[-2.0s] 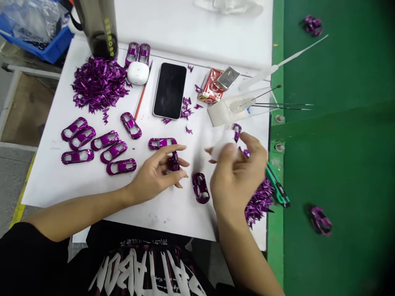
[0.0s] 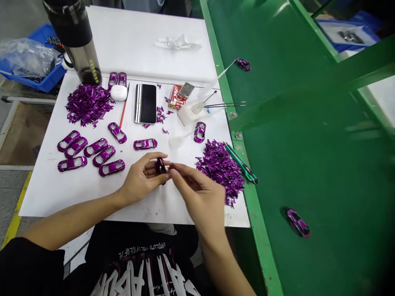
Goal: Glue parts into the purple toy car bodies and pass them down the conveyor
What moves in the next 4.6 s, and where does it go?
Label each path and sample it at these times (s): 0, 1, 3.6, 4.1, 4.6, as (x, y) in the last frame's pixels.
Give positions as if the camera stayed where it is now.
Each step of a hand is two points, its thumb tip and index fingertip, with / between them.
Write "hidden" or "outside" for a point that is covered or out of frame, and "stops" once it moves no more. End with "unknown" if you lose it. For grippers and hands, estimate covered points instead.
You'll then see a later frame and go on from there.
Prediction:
purple toy car body: (160, 169) (165, 176) (184, 202) outside outside
left hand: (174, 178)/(167, 158) (170, 184)/(168, 154) (207, 240)/(215, 198) unknown
right hand: (172, 171)/(172, 164) (169, 177)/(165, 165) (209, 224)/(212, 215) unknown

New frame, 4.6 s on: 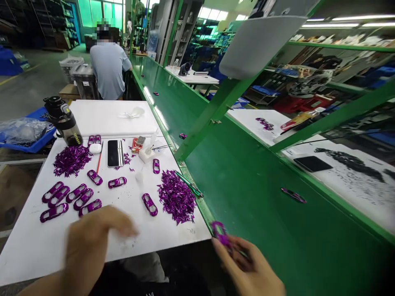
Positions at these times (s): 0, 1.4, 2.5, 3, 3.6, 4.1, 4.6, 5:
purple toy car body: hidden (117, 188) (119, 202) (116, 204) (112, 196) (111, 196) (96, 226) (97, 279)
white glue bottle with thin nozzle: (139, 177) (151, 206) (147, 177) stops

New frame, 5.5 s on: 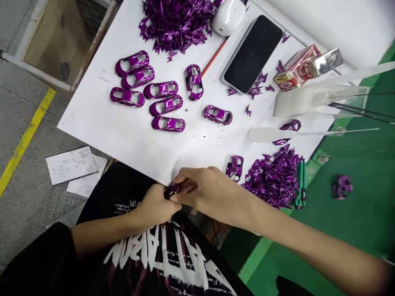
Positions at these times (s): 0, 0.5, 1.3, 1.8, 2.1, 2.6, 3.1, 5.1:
purple toy car body: (175, 191) (171, 188) (203, 194) (198, 194) (134, 145) (129, 132) (125, 119) (125, 119)
purple toy car body: (341, 187) (341, 187) (341, 187) (341, 187) (341, 187) outside (246, 147) (232, 143)
white glue bottle with thin nozzle: (264, 135) (264, 135) (264, 135) (264, 135) (264, 135) (264, 135) (264, 135) (323, 147)
left hand: (181, 209)/(174, 203) (183, 210)/(168, 198) (199, 203)/(229, 188) (191, 193)/(222, 188) (141, 147)/(157, 139) (154, 137)/(185, 120) (310, 161)/(257, 132) (269, 150)/(255, 124)
right hand: (174, 193)/(175, 189) (175, 194)/(179, 184) (200, 205)/(217, 182) (208, 201)/(216, 185) (344, 218)/(330, 211) (366, 227)/(368, 232) (266, 175)/(256, 175) (343, 138)/(329, 124)

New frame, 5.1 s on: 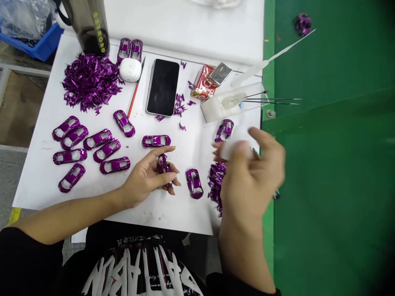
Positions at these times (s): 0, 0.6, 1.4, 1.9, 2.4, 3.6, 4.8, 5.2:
purple toy car body: (164, 170) (166, 180) (165, 180) (169, 181) (166, 181) (139, 250) (134, 244) (174, 192)
white glue bottle with thin nozzle: (233, 150) (201, 139) stops
small purple plastic part: hidden hidden (241, 152) (179, 175) (173, 171) hidden hidden hidden
left hand: (181, 175)/(175, 148) (185, 186)/(177, 161) (184, 186)/(178, 159) (173, 164)/(178, 160) (175, 167)/(175, 163) (153, 262)/(154, 233) (151, 260)/(157, 225) (188, 208)/(194, 186)
right hand: (227, 149)/(221, 136) (221, 160)/(216, 157) (241, 159)/(237, 156) (183, 179)/(181, 178) (175, 183)/(169, 172) (143, 257)/(136, 234) (145, 241)/(141, 230) unknown

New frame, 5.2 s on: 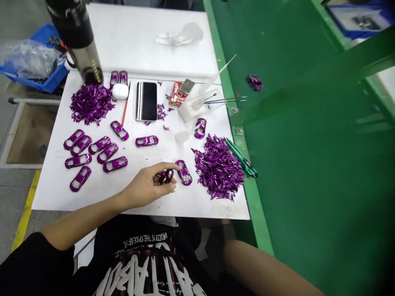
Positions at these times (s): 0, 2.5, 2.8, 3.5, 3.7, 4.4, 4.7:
purple toy car body: (165, 176) (154, 159) (156, 165) (153, 166) (153, 165) (164, 168) (162, 166)
small purple plastic part: hidden hidden hidden (119, 125) (165, 156) (170, 167) hidden
left hand: (177, 187)/(181, 171) (167, 160)/(161, 147) (170, 164)/(165, 158) (166, 164)/(164, 156) (165, 162)/(163, 153) (177, 178)/(171, 160) (174, 178)/(169, 160)

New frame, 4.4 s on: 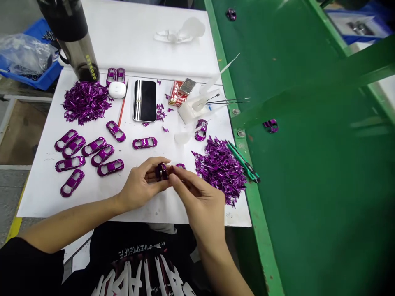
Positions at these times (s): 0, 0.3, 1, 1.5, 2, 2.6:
purple toy car body: (162, 172) (160, 170) (160, 178) (154, 171) (158, 172) (157, 171)
thin metal needle tool: (212, 98) (212, 98) (212, 98) (210, 93) (195, 123) (173, 166)
left hand: (175, 183)/(169, 162) (173, 183)/(167, 163) (169, 189)/(168, 153) (155, 175)/(158, 167) (153, 175)/(159, 173) (155, 175)/(159, 168)
right hand: (171, 176)/(171, 168) (163, 177)/(163, 167) (164, 180)/(156, 165) (213, 97)/(216, 88) (206, 120)/(203, 117) (186, 157)/(188, 151)

